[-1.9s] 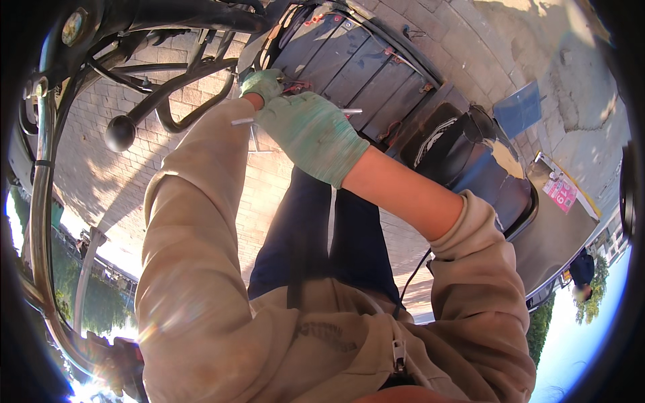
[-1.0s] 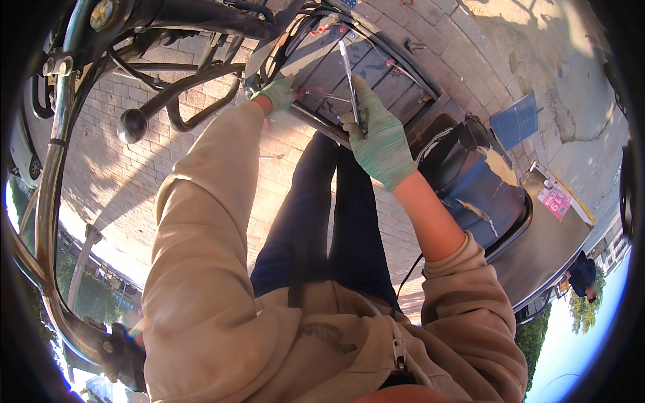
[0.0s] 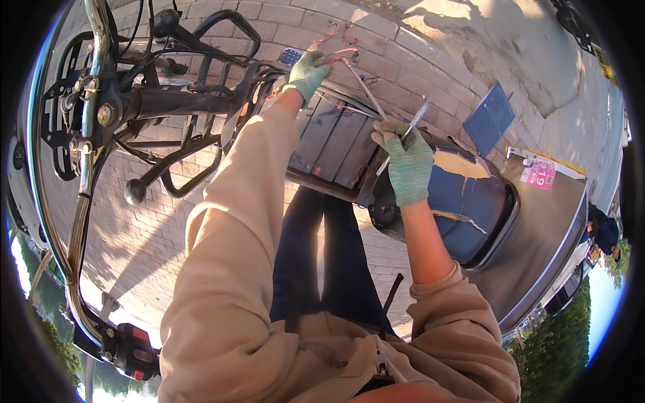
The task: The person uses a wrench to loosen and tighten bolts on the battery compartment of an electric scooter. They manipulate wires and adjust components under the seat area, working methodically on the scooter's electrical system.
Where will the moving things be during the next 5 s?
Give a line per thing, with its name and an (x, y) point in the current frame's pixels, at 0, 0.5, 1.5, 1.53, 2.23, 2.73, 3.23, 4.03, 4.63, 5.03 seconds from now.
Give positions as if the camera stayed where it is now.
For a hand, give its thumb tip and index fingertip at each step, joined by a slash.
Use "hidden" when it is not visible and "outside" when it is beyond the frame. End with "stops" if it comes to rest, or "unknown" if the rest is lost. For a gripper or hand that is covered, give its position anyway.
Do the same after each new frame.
long chrome T-handle socket wrench: (380, 109) (387, 109) (390, 136) (392, 139) (412, 139) (411, 138) stops
short red jumper wire: (342, 52) (353, 41) (332, 41) (332, 41) (334, 34) (335, 44) (335, 44) (335, 44) hidden hidden
left hand: (328, 67)/(324, 56) (342, 51)/(340, 44) (328, 48)/(330, 39) (327, 46)/(328, 38) (326, 32)/(327, 28) (302, 33)/(297, 31) (303, 145)/(304, 143) (300, 179)/(302, 178) (310, 178)/(308, 176) (351, 177)/(350, 171)
right hand: (387, 131)/(383, 124) (388, 135)/(383, 126) (398, 162)/(393, 154) (399, 165)/(394, 157) (425, 171)/(420, 167) (425, 169)/(418, 162) (428, 158)/(419, 143) (430, 150)/(422, 136) stops

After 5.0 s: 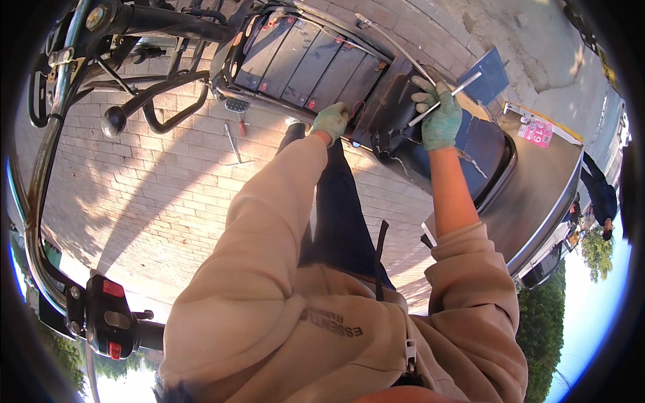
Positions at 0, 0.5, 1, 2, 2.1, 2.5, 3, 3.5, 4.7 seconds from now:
long chrome T-handle socket wrench: (418, 68) (421, 68) (420, 67) (413, 66) (416, 62) (397, 123) (394, 123) (376, 155) (363, 147)
left hand: (346, 114)/(345, 109) (360, 112)/(359, 100) (364, 115)/(361, 114) (340, 126)/(340, 120) (342, 125)/(341, 120) (338, 140)/(340, 137) (352, 57)/(347, 50) (347, 53)/(345, 47) (350, 58)/(348, 57)
right hand: (441, 84)/(429, 72) (444, 86)/(433, 77) (447, 85)/(434, 82) (437, 69)/(428, 66) (433, 64)/(425, 60) (408, 135)/(405, 127) (407, 146)/(404, 135) (382, 173)/(379, 162) (374, 167)/(370, 159)

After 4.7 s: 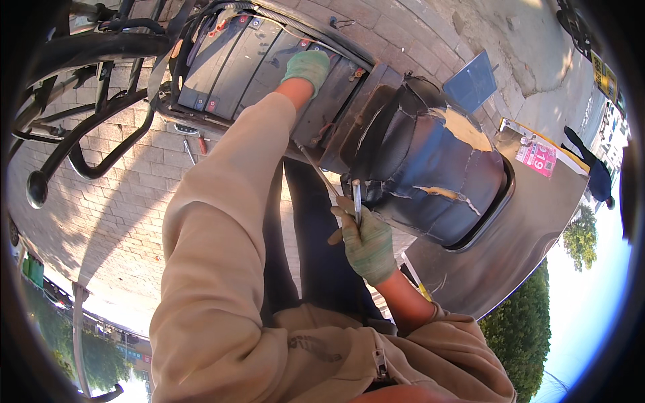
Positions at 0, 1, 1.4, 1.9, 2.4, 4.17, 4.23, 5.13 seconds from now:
long chrome T-handle socket wrench: (332, 187) (390, 161) (460, 18) (439, 28) (433, 28) (421, 22) (421, 23) (433, 72)
long pale cable with red end: (292, 30) (291, 29) (281, 24) (286, 48) (273, 92) (307, 28) (304, 23) (337, 48)
left hand: (320, 64)/(318, 63) (325, 73)/(329, 77) (305, 34)/(314, 37) (326, 63)/(330, 68) (305, 106)/(310, 109) (303, 34)/(312, 32) (299, 38)/(309, 35) (324, 121)/(328, 116)
right hand: (345, 215)/(340, 201) (432, 204)/(421, 179) (478, 29)/(465, 13) (447, 26)/(437, 17) (443, 28)/(430, 18) (436, 26)/(424, 17) (436, 25)/(424, 17) (454, 70)/(444, 67)

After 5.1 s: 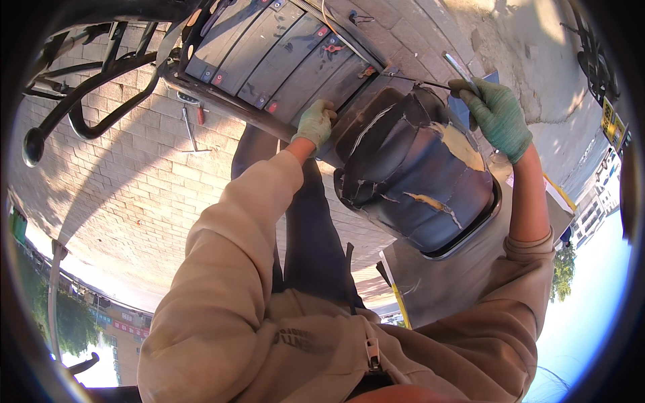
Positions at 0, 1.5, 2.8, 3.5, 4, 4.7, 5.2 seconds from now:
long chrome T-handle socket wrench: (443, 87) (324, 190) (322, 189) (324, 179) (303, 168) (320, 183) (313, 183)
left hand: (326, 111)/(331, 107) (319, 144)/(325, 154) (322, 149)/(327, 163) (323, 141)/(324, 153) (319, 137)/(321, 145) (316, 102)/(328, 94) (360, 78)/(367, 77)
right hand: (464, 90)/(454, 84) (320, 203)/(321, 191) (316, 197)/(317, 190) (319, 177)/(311, 179) (300, 180)/(309, 168) (318, 206)/(321, 203) (307, 206)/(312, 201)

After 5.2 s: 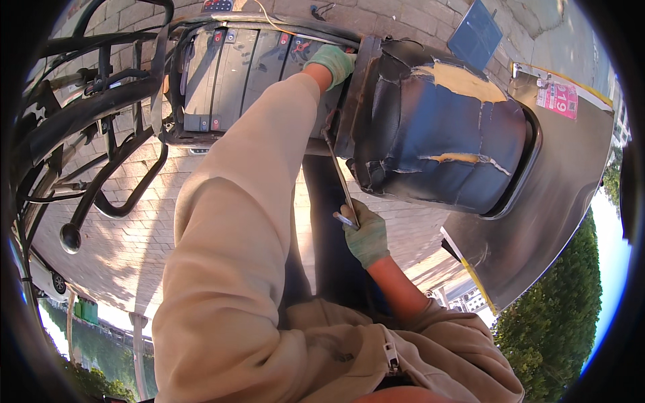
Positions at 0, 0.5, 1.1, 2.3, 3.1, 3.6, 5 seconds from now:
long chrome T-handle socket wrench: (343, 183) (343, 180) (317, 165) (339, 152) (361, 184) (351, 164) (340, 151)
left hand: (347, 64)/(354, 60) (309, 92)/(321, 86) (201, 120)/(192, 114) (230, 131)/(229, 124) (293, 152)/(299, 141) (335, 136)/(343, 143) (347, 149)/(336, 160)
right hand: (344, 208)/(349, 202) (345, 207)/(349, 201) (329, 194)/(330, 186) (343, 172)/(346, 166) (359, 189)/(361, 186) (348, 187)/(352, 175) (326, 179)/(337, 165)

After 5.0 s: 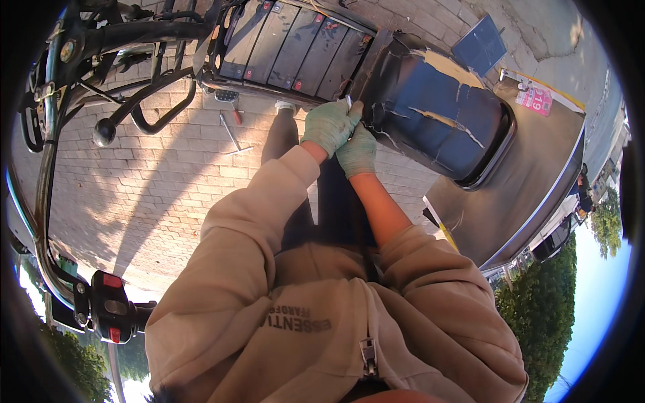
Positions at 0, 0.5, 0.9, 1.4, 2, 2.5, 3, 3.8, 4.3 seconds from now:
long chrome T-handle socket wrench: (350, 107) (358, 111) (347, 101) (312, 116) (349, 117) (338, 106) (350, 115) (364, 131) (359, 129)
left hand: (357, 103)/(346, 114) (367, 108)/(355, 114) (350, 101)/(343, 108) (296, 106)/(313, 117) (333, 115)/(348, 121) (319, 102)/(334, 108) (334, 118)/(354, 127) (362, 138)/(379, 154) (356, 128)/(380, 140)
right hand: (335, 127)/(345, 120) (338, 127)/(347, 123) (338, 124)/(343, 119) (332, 112)/(330, 111) (364, 111)/(362, 106) (361, 108)/(351, 102) (366, 109)/(355, 106) (375, 117)/(374, 111) (373, 108)/(373, 106)

